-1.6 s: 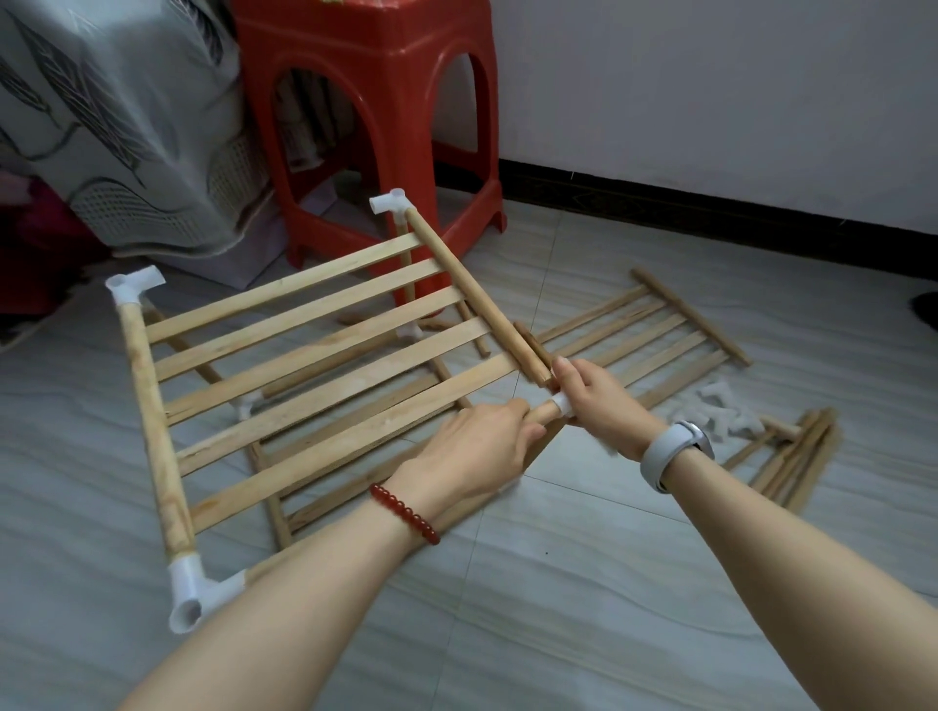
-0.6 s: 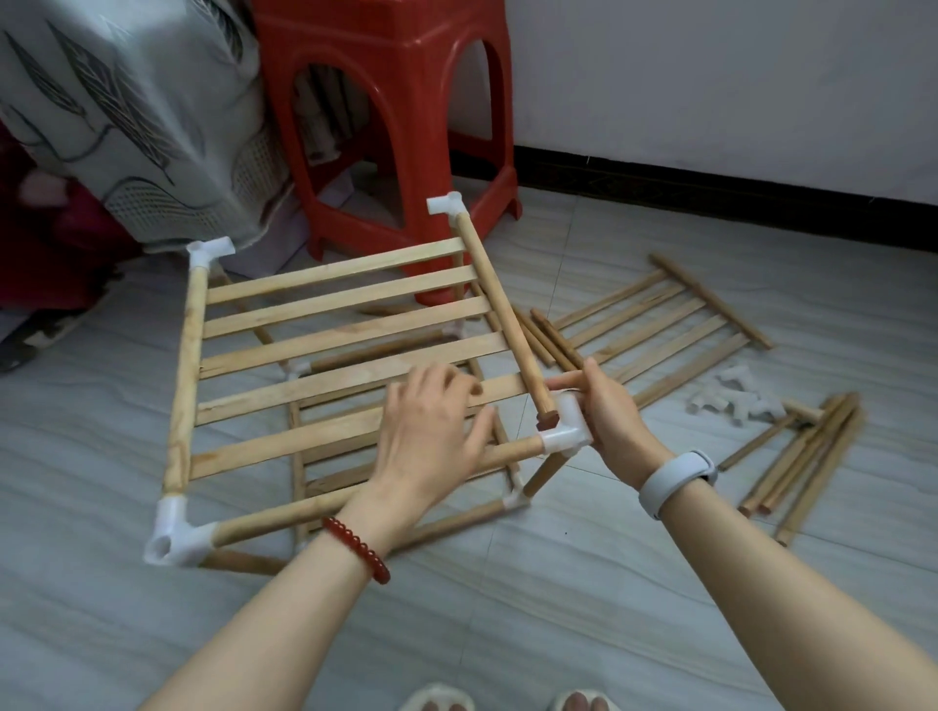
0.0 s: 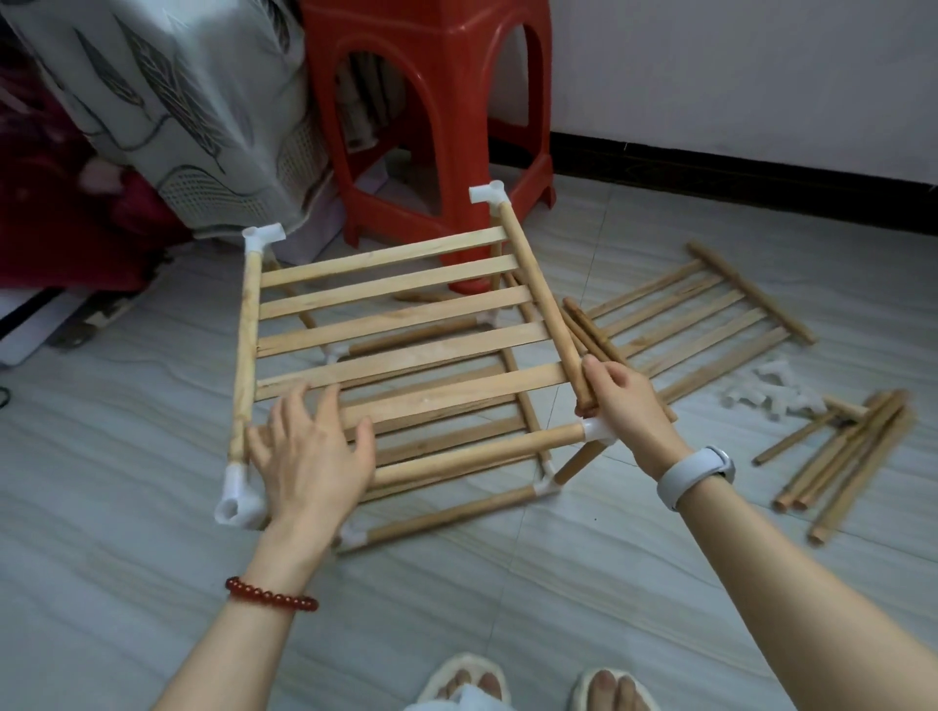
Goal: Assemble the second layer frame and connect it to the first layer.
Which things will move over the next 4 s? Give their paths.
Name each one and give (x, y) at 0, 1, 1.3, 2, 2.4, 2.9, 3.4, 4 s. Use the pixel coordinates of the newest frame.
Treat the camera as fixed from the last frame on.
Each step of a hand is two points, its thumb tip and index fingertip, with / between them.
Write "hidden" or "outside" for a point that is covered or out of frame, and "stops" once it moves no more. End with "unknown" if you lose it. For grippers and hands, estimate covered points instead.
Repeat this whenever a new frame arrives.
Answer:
wooden slatted rack with white connectors: (410, 367) (406, 378) (381, 367) (368, 379) (377, 374) (357, 371) (337, 370) (331, 364)
left hand: (362, 416)/(331, 381) (244, 409)/(265, 422) (375, 427)/(377, 425) (514, 496)/(474, 491) (554, 497)/(515, 457) (481, 508)/(462, 464) (396, 514)/(388, 482) (390, 503)/(375, 490)
right hand: (585, 353)/(575, 391) (581, 343)/(562, 380) (535, 385)/(537, 419) (494, 435)/(496, 434) (504, 433)/(507, 431) (449, 444)/(464, 465) (406, 486)/(375, 456) (424, 467)/(388, 439)

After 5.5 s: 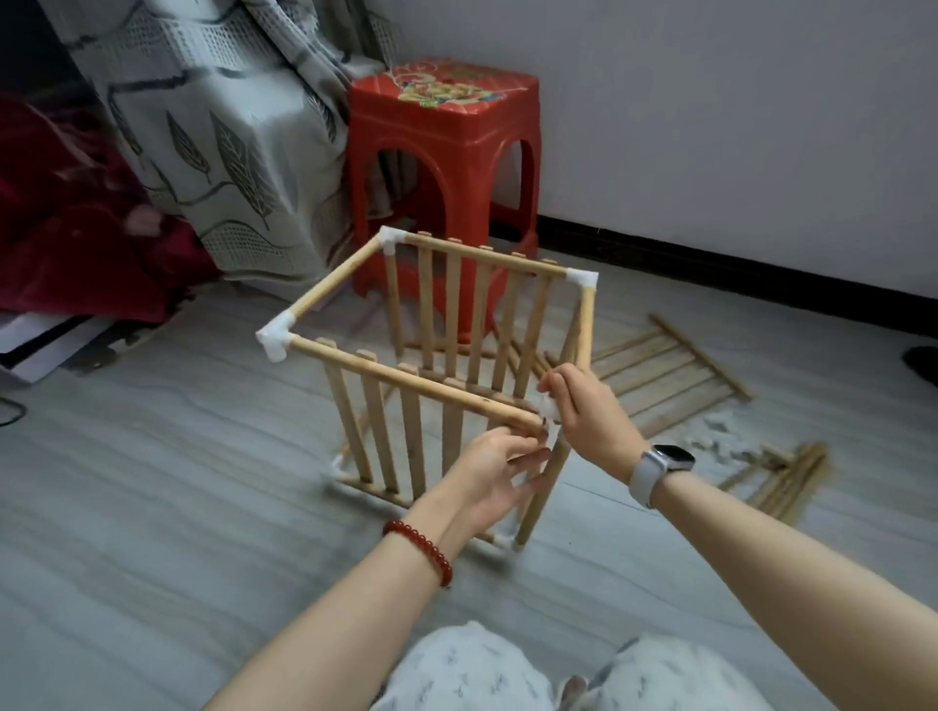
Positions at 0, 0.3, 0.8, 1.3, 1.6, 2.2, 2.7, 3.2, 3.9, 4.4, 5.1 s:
wooden slatted rack with white connectors: (440, 381) (450, 383) (446, 380) (430, 371) (420, 376) (420, 377) (430, 380) (429, 381) (465, 413) (449, 381) (441, 429)
left hand: (541, 441)/(555, 427) (543, 448)/(540, 433) (556, 445)/(552, 427) (536, 451)/(532, 434) (533, 454)/(530, 440) (532, 446)/(530, 419) (469, 434)/(463, 415) (479, 429)/(471, 409) (505, 269)/(493, 258) (484, 255)/(472, 208) (470, 346)/(468, 317)
right hand: (551, 378)/(541, 392) (574, 398)/(562, 397) (589, 368)/(590, 387) (576, 377)/(582, 390) (572, 385)/(577, 397) (567, 377)/(565, 391) (574, 382)/(558, 395) (566, 375)/(567, 388) (555, 293)/(541, 241) (487, 350)/(501, 285) (501, 346)/(497, 327)

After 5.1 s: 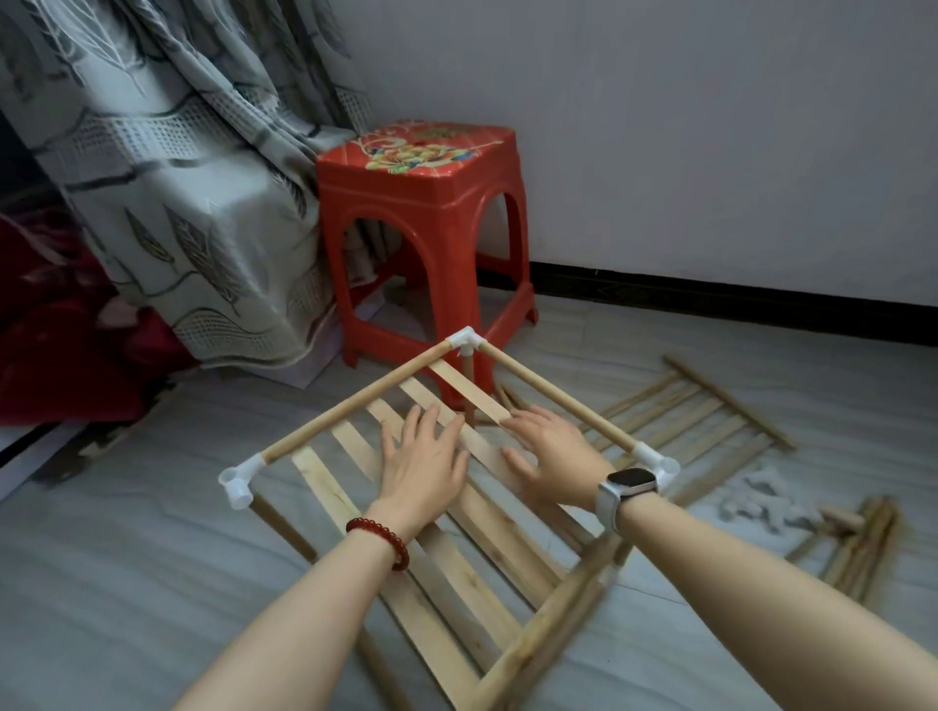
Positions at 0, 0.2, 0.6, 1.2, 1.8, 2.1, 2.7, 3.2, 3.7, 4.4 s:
wooden slatted rack with white connectors: (447, 520) (431, 514) (470, 506) (470, 506) (470, 506) (457, 509) (545, 502) (576, 511) stops
wooden rod: (893, 590) (893, 590) (893, 590) (905, 608) (535, 450) (502, 474) (633, 462) (563, 599) (637, 671) (620, 688)
left hand: (466, 443)/(461, 406) (590, 434)/(592, 397) (765, 614)/(762, 567) (736, 625)/(737, 597) (461, 562)/(482, 533) (417, 639)/(429, 556) (683, 626)/(631, 576) (399, 618)/(393, 587) (377, 603)/(402, 603) (376, 593)/(394, 594)
right hand: (502, 443)/(496, 415) (658, 423)/(641, 399) (880, 638)/(872, 641) (869, 645)/(870, 662) (616, 574)/(625, 576) (594, 581)/(580, 533) (741, 588)/(754, 586) (640, 667)/(634, 630) (627, 698)/(610, 652) (603, 710)/(602, 671)

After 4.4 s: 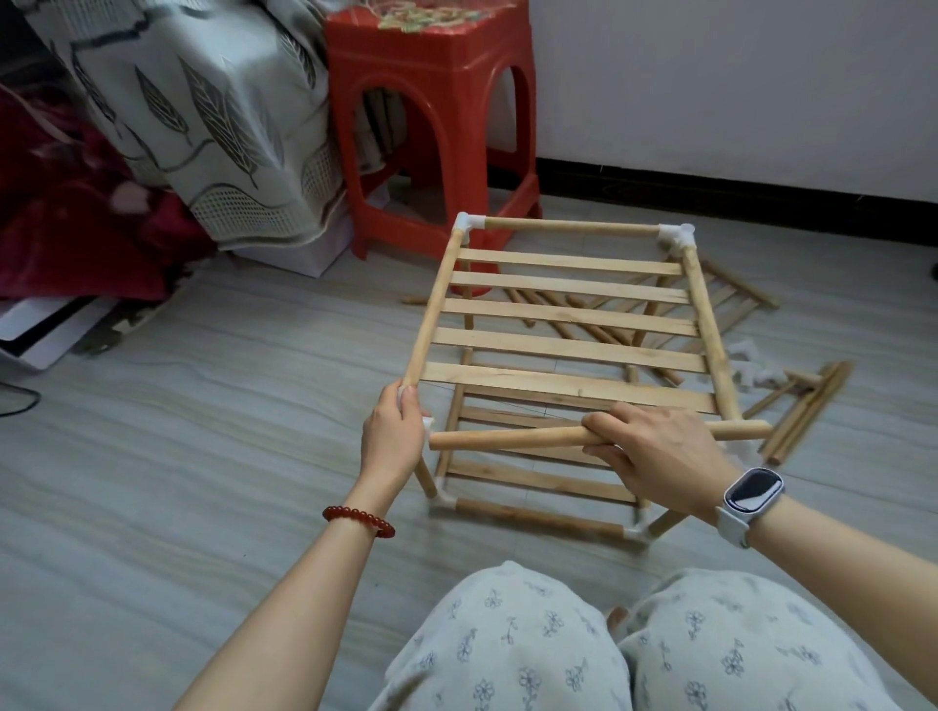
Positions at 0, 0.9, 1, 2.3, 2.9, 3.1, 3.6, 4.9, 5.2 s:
wooden slatted rack with white connectors: (564, 359) (571, 358) (571, 357) (546, 361) (532, 350) (531, 353) (508, 352) (531, 358) (525, 357)
wooden rod: (598, 435) (586, 434) (583, 433) (549, 431) (568, 452) (560, 453) (556, 452) (563, 462) (556, 441)
left hand: (405, 382)/(417, 390) (396, 381)/(402, 367) (398, 380)/(405, 367) (532, 408)/(536, 383) (651, 470)/(642, 460) (647, 468)/(631, 462) (664, 388)/(731, 364) (715, 496)/(678, 485) (707, 459)/(678, 449)
right hand: (585, 441)/(585, 425) (515, 432)/(516, 416) (513, 431)/(514, 422) (684, 406)/(682, 366) (723, 397)/(701, 423) (694, 417)/(699, 445) (708, 425)/(722, 451) (738, 436)/(739, 461) (745, 437)/(743, 480)

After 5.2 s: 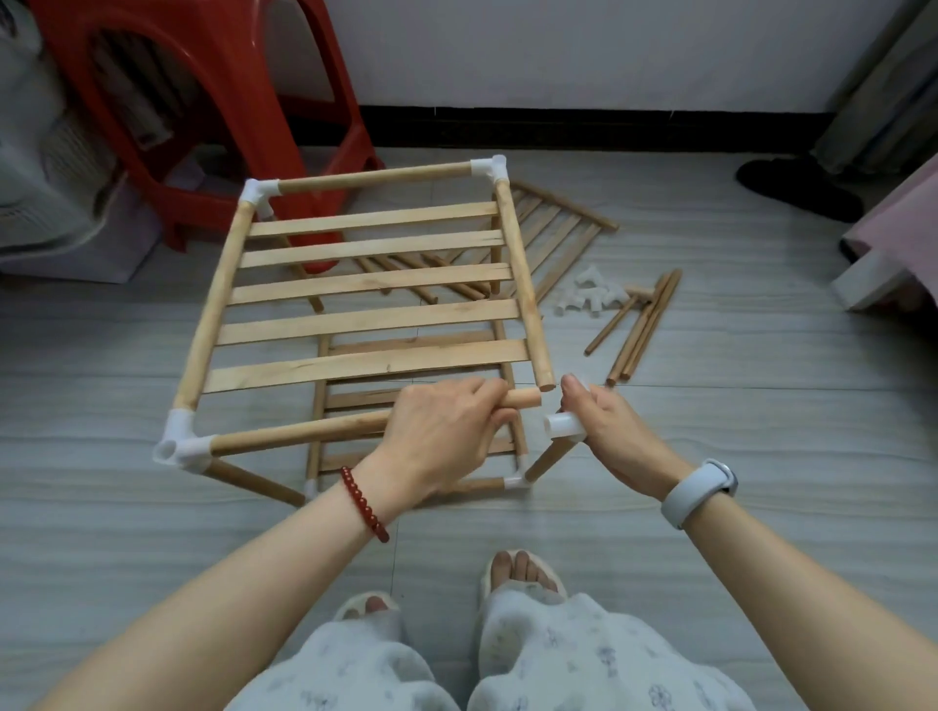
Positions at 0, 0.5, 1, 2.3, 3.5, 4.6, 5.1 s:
wooden rod: (377, 421) (380, 434) (373, 435) (368, 437) (368, 449) (360, 444) (386, 434)
left hand: (515, 404)/(497, 398) (525, 426)/(511, 413) (524, 429)/(508, 415) (514, 442)/(471, 443) (563, 460)/(507, 454) (550, 440)/(497, 446) (370, 407)/(356, 379)
right hand: (559, 370)/(563, 412) (572, 361)/(553, 413) (571, 367)/(534, 398) (537, 361)/(530, 398) (526, 356)/(529, 385) (518, 318)/(524, 336) (437, 396)/(447, 326)

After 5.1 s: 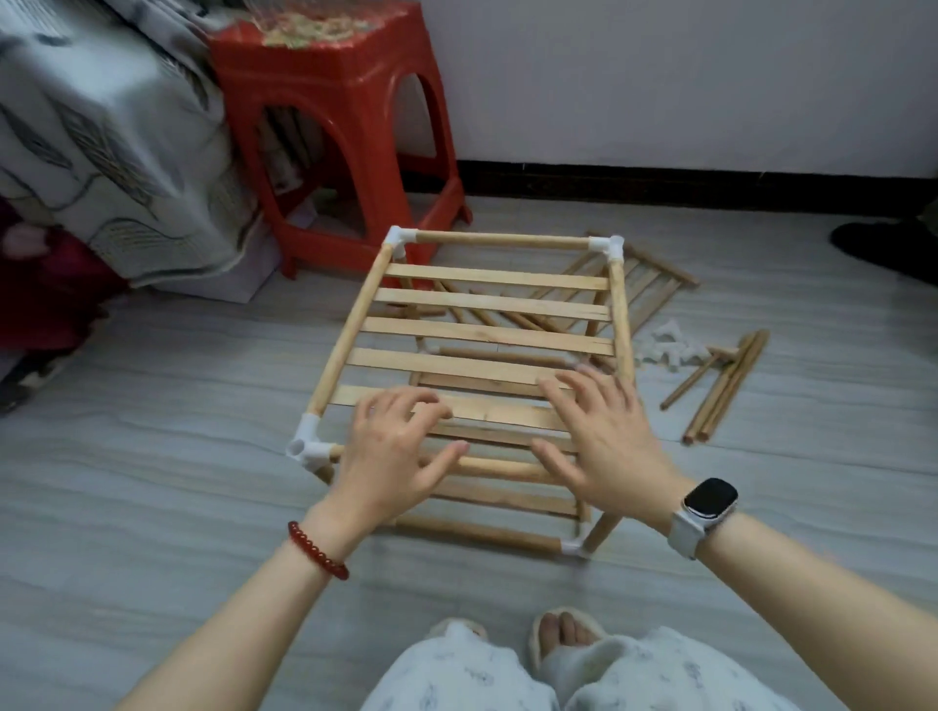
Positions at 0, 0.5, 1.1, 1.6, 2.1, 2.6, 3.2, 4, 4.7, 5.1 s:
wooden slatted rack with white connectors: (476, 374) (511, 380) (524, 374) (528, 377) (529, 377) (500, 390) (495, 378) (367, 394) (339, 362) (339, 362)
wooden rod: (472, 466) (526, 477) (537, 476) (548, 477) (546, 472) (523, 478) (509, 464) (357, 475) hidden hidden
left hand: (469, 441)/(452, 412) (390, 519)/(369, 413) (387, 525)/(362, 418) (387, 521)/(370, 416) (386, 516)/(368, 422) (493, 502)/(451, 396) (457, 478)/(427, 418) (320, 473)/(304, 382) (497, 269)/(459, 218) (483, 276)/(451, 220)
right hand: (529, 437)/(538, 373) (537, 492)/(526, 392) (410, 501)/(395, 408) (383, 517)/(376, 423) (380, 514)/(377, 427) (617, 482)/(600, 375) (611, 451)/(609, 398) (439, 411)/(424, 384) (594, 346)/(592, 329) (546, 346)/(544, 324)

